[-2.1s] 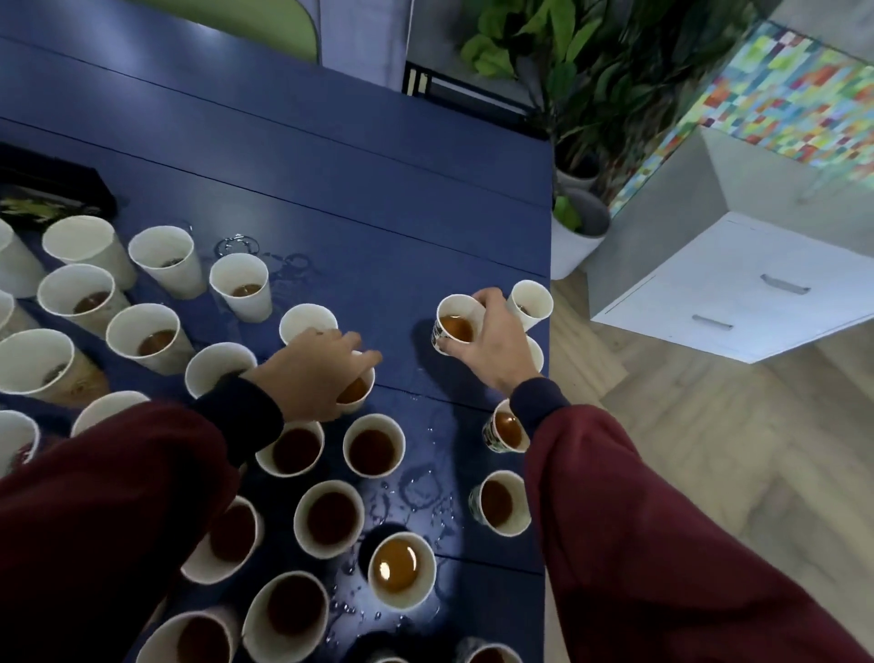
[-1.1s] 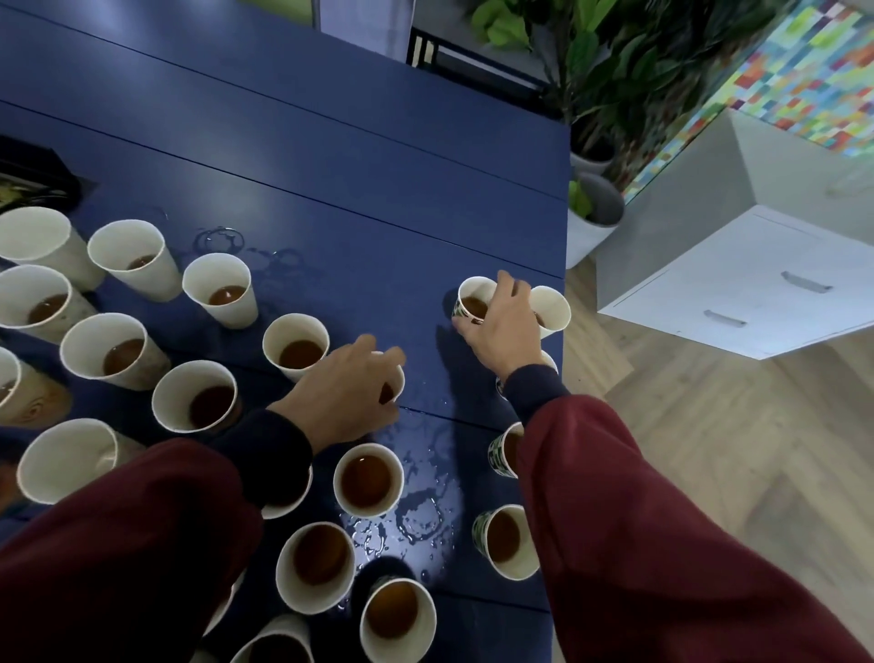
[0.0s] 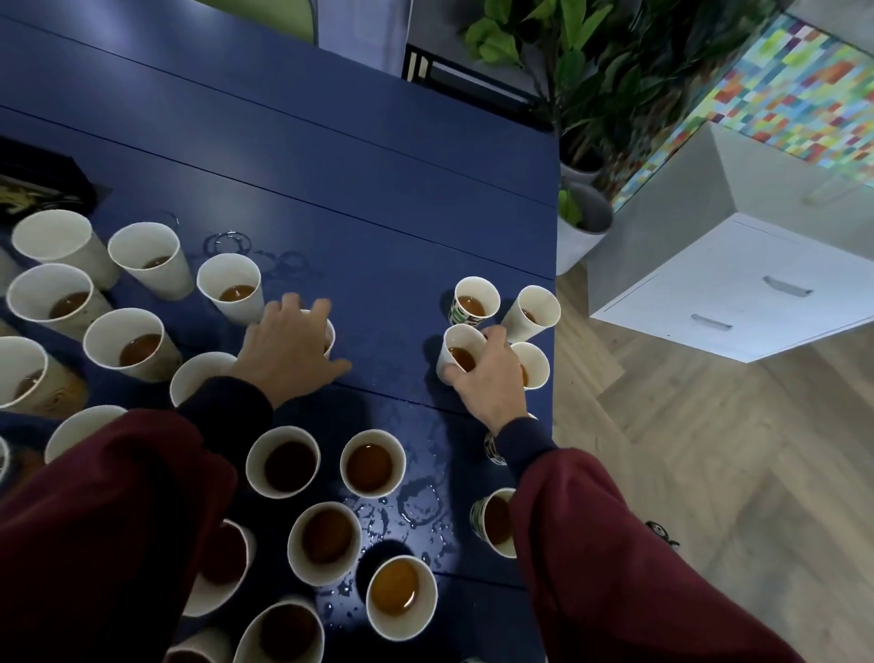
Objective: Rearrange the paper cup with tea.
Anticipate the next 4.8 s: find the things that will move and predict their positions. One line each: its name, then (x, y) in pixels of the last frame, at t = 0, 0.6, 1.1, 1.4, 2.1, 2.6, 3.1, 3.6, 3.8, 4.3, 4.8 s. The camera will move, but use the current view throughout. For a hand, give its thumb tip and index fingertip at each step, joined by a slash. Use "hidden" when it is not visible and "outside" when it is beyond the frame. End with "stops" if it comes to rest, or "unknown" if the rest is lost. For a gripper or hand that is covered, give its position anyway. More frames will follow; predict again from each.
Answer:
white paper cup: (314, 335) (329, 336) (347, 343) (350, 345) (353, 341) (416, 376) (447, 445) (466, 479) (462, 446) (453, 423) (457, 424)
white paper cup: (371, 463) (371, 463) (371, 463) (371, 463) (371, 463) (371, 463) (371, 463) (371, 463) (371, 463) (382, 456) (389, 440)
green patterned paper cup: (496, 521) (496, 521) (496, 521) (496, 521) (496, 521) (502, 519) (515, 530) (524, 537) stops
left hand: (348, 366)/(320, 314) (341, 355)/(330, 322) (361, 360)/(352, 325) (364, 361)/(355, 326) (366, 358)/(354, 327) (426, 399)/(427, 346) (457, 470)/(462, 414) (496, 519)/(487, 430) (403, 450)/(401, 404) (388, 491)/(391, 444) (399, 475)/(392, 428)
right hand: (447, 363)/(477, 341) (505, 380)/(537, 344) (496, 381)/(534, 347) (444, 383)/(468, 325) (465, 380)/(505, 332) (465, 532)/(521, 503) (476, 539)/(547, 495) (429, 504)/(485, 433) (435, 469)/(477, 428) (431, 436)/(463, 400) (427, 495)/(461, 428)

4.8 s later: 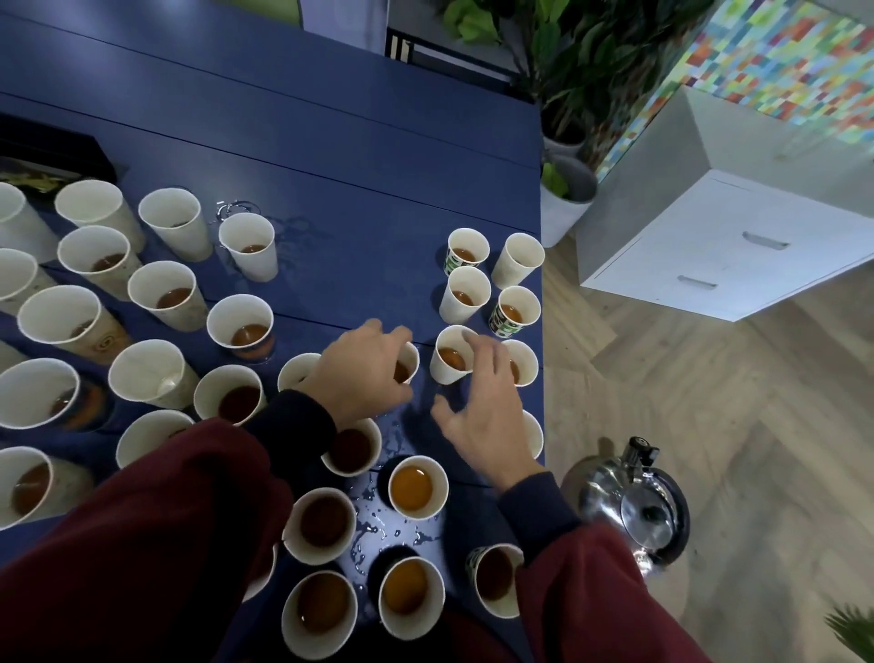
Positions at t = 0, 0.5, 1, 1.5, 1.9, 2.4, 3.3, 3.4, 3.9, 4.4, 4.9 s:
white paper cup: (399, 362) (456, 409) (498, 428) (443, 418) stops
green patterned paper cup: (417, 488) (417, 488) (428, 487) (423, 498) (433, 500) (437, 502) (440, 509) (438, 510) (431, 510) stops
green patterned paper cup: (497, 578) (497, 578) (497, 578) (497, 578) (497, 578) (490, 565) (504, 507) (504, 509) (511, 515) (503, 530) (503, 530)
green patterned paper cup: (410, 597) (410, 597) (410, 597) (410, 597) (410, 597) (410, 597) (410, 597) (410, 597) (410, 597) (420, 592) (451, 590)
left hand: (410, 383)/(401, 347) (468, 429)/(466, 377) (434, 518)/(446, 459) (432, 526)/(437, 474) (444, 528)/(452, 472) (456, 532)/(447, 471) (471, 544)/(448, 488) (472, 547)/(446, 487) (445, 501)/(425, 465) (442, 650)/(430, 560) (466, 645)/(454, 561)
right hand: (435, 397)/(461, 340) (418, 439)/(465, 373) (475, 449)/(514, 414) (427, 437)/(449, 395) (456, 466)/(496, 403) (467, 631)/(489, 538) (481, 542)/(518, 485) (480, 544)/(519, 483) (487, 535)/(527, 478) (489, 599)/(523, 578) outside/(473, 595)

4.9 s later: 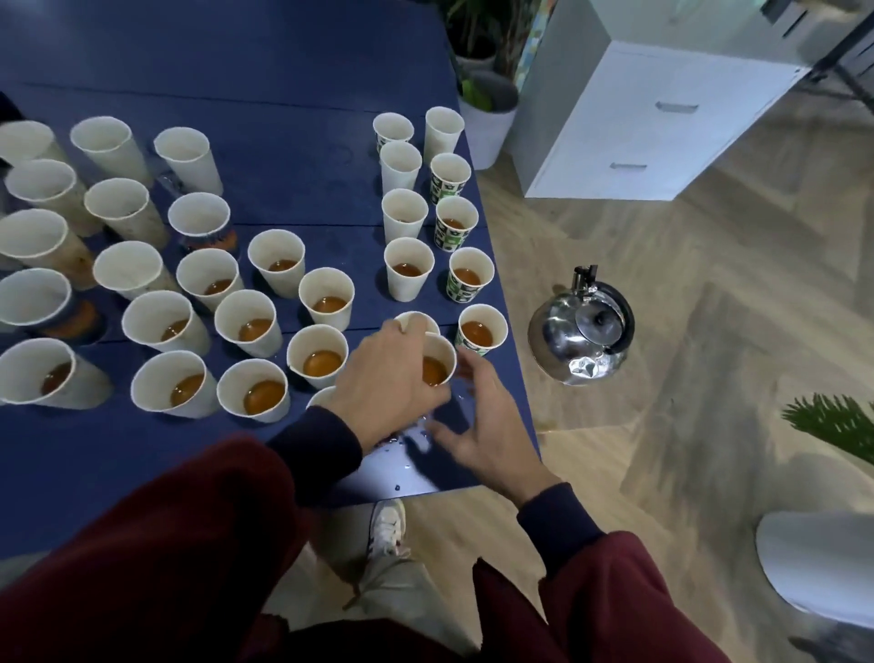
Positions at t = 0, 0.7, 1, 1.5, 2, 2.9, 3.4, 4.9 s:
green patterned paper cup: (433, 361) (362, 201) (331, 135) (324, 128) (336, 132) stops
white paper cup: (188, 160) (188, 160) (188, 155) (188, 146) (190, 148) (257, 109) (299, 138) (334, 160)
blue and orange paper cup: (203, 223) (203, 223) (203, 223) (203, 223) (203, 223) (203, 223) (203, 223) (248, 132)
left hand: (450, 383)/(427, 330) (301, 194)/(281, 177) (219, 139)/(192, 113) (200, 159)/(192, 138) (203, 161)/(191, 139) (264, 126)/(256, 96) (236, 150)/(213, 131) (268, 158)/(249, 121)
right hand: (420, 422)/(448, 351) (332, 217)/(367, 163) (306, 150)/(339, 106) (305, 135)/(337, 107) (317, 142)/(350, 116) (219, 143)/(254, 103) (279, 149)/(312, 121) (227, 185)/(258, 126)

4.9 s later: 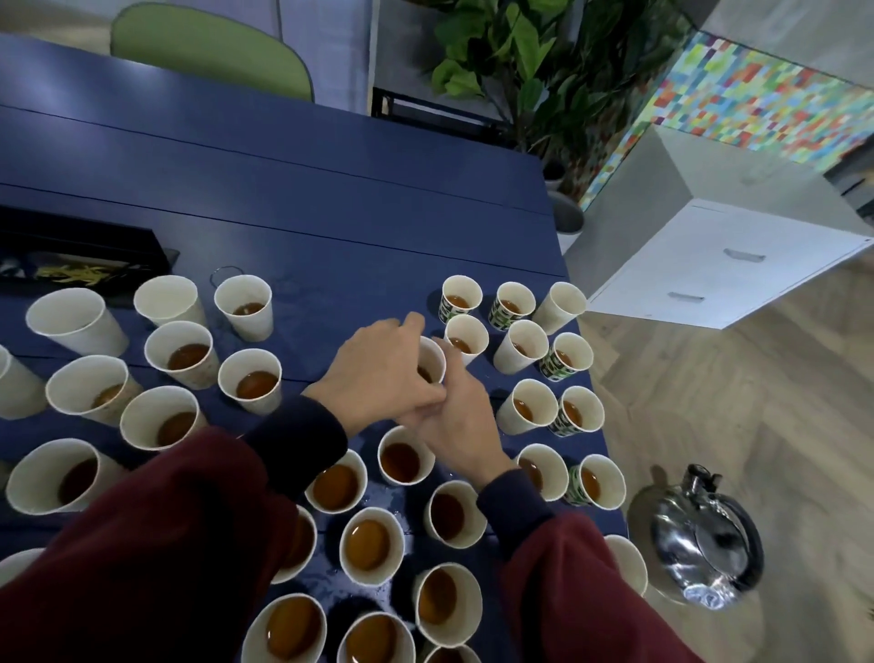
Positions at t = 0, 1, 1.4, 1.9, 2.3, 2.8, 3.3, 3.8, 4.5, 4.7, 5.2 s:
blue and orange paper cup: (426, 362) (466, 395) stops
white paper cup: (404, 455) (413, 459) (410, 433) (446, 400) (512, 428) (559, 469) (486, 473) (465, 470) (457, 477) stops
white paper cup: (455, 514) (455, 514) (455, 514) (455, 514) (455, 514) (464, 512) (416, 467) (402, 473) (434, 462) (449, 448) (390, 369)
left hand: (438, 386)/(419, 336) (416, 485)/(436, 422) (419, 454)/(417, 411) (466, 420)/(441, 381) (511, 408)/(499, 381) (486, 553)/(473, 489) (440, 495)/(423, 442) (424, 496)/(407, 435) (454, 482)/(427, 426) (470, 471)/(443, 409) (318, 358)/(289, 329)
right hand: (387, 405)/(425, 340) (443, 413)/(481, 391) (437, 416)/(482, 383) (411, 452)/(450, 380) (479, 454)/(526, 397) (536, 487)/(577, 447) (476, 500)/(496, 451) (452, 496)/(477, 448) (427, 528)/(452, 426) (421, 498)/(447, 400) (374, 384)/(399, 341)

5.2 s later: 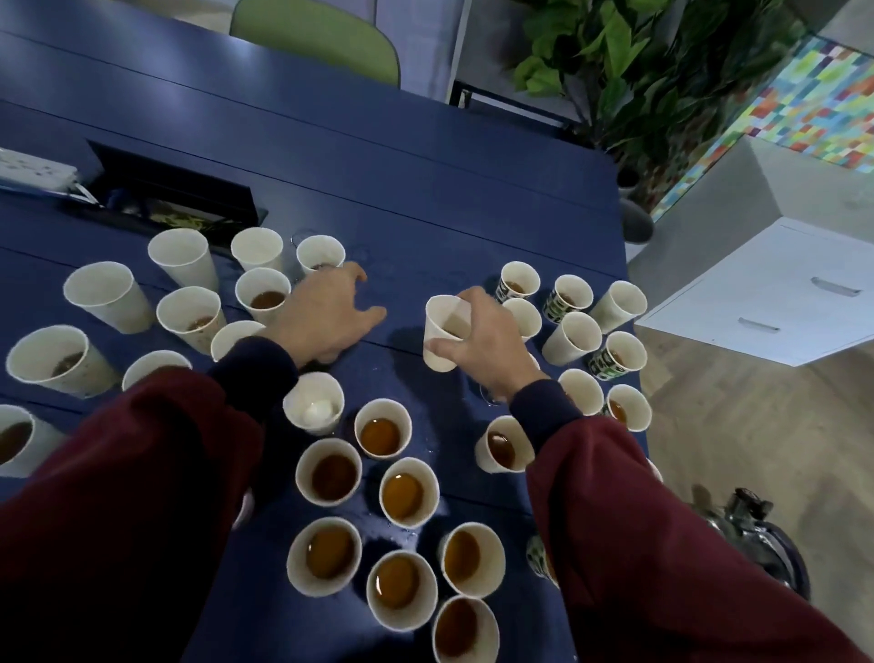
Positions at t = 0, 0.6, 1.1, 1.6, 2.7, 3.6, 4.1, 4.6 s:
white paper cup: (445, 331) (462, 260) (457, 262) (455, 254) (455, 254) (462, 260) (470, 263) (470, 263)
white paper cup: (321, 256) (326, 254) (328, 255) (392, 256) (454, 305) stops
white paper cup: (319, 329) (319, 329) (319, 329) (319, 329) (325, 322) (341, 309) (384, 292) (429, 332)
left hand: (383, 310)/(360, 282) (345, 263)/(324, 223) (336, 265)/(325, 240) (397, 255)/(391, 231) (344, 338)/(335, 309) (359, 325)/(350, 304) (402, 311)/(390, 294) (446, 350)/(442, 300)
right hand: (429, 343)/(456, 308) (451, 264)/(481, 252) (439, 269)/(481, 249) (350, 295)/(390, 252) (425, 309)/(468, 293) (448, 264)/(474, 242) (399, 357)/(420, 298) (400, 367)/(438, 306)

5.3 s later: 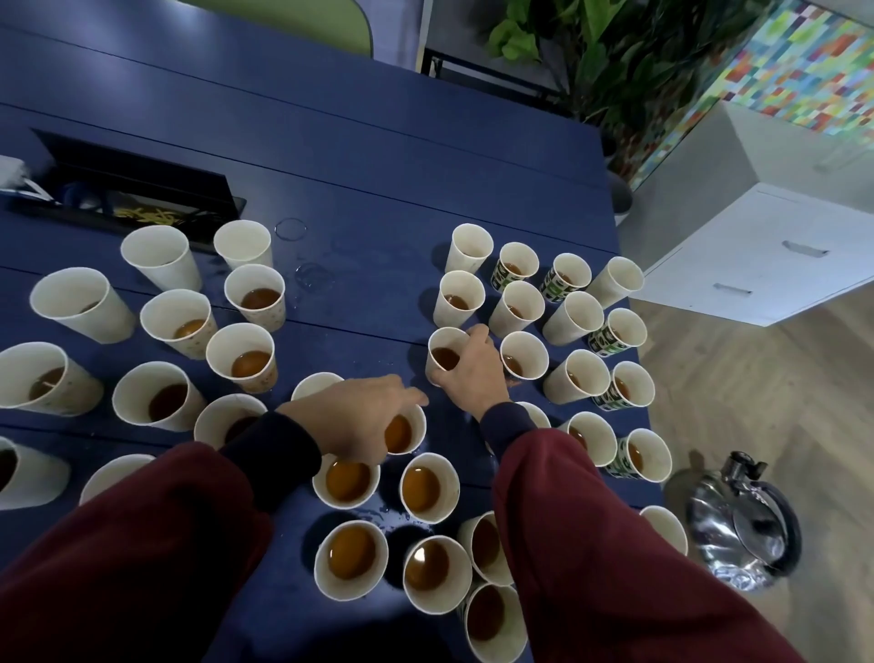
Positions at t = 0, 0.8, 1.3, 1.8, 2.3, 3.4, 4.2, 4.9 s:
white paper cup: (402, 429) (403, 429) (402, 426) (408, 381) (455, 392) (446, 415) (452, 425) (452, 425)
white paper cup: (429, 488) (429, 488) (429, 488) (429, 488) (429, 488) (433, 484) (431, 486) (453, 498)
white paper cup: (486, 545) (486, 545) (486, 545) (486, 545) (486, 545) (486, 545) (485, 533) (511, 495)
left hand: (384, 459)/(428, 398) (412, 449)/(433, 407) (415, 442)/(425, 397) (422, 404)/(418, 370) (474, 412)/(461, 360) (465, 499)/(436, 428) (458, 504)/(443, 451) (481, 521)/(469, 468)
right hand: (432, 371)/(465, 341) (432, 306)/(477, 275) (446, 299)/(463, 269) (453, 330)/(464, 288) (420, 434)/(458, 360) (425, 436)/(454, 392) (473, 580)/(482, 508) (503, 524)/(523, 481)

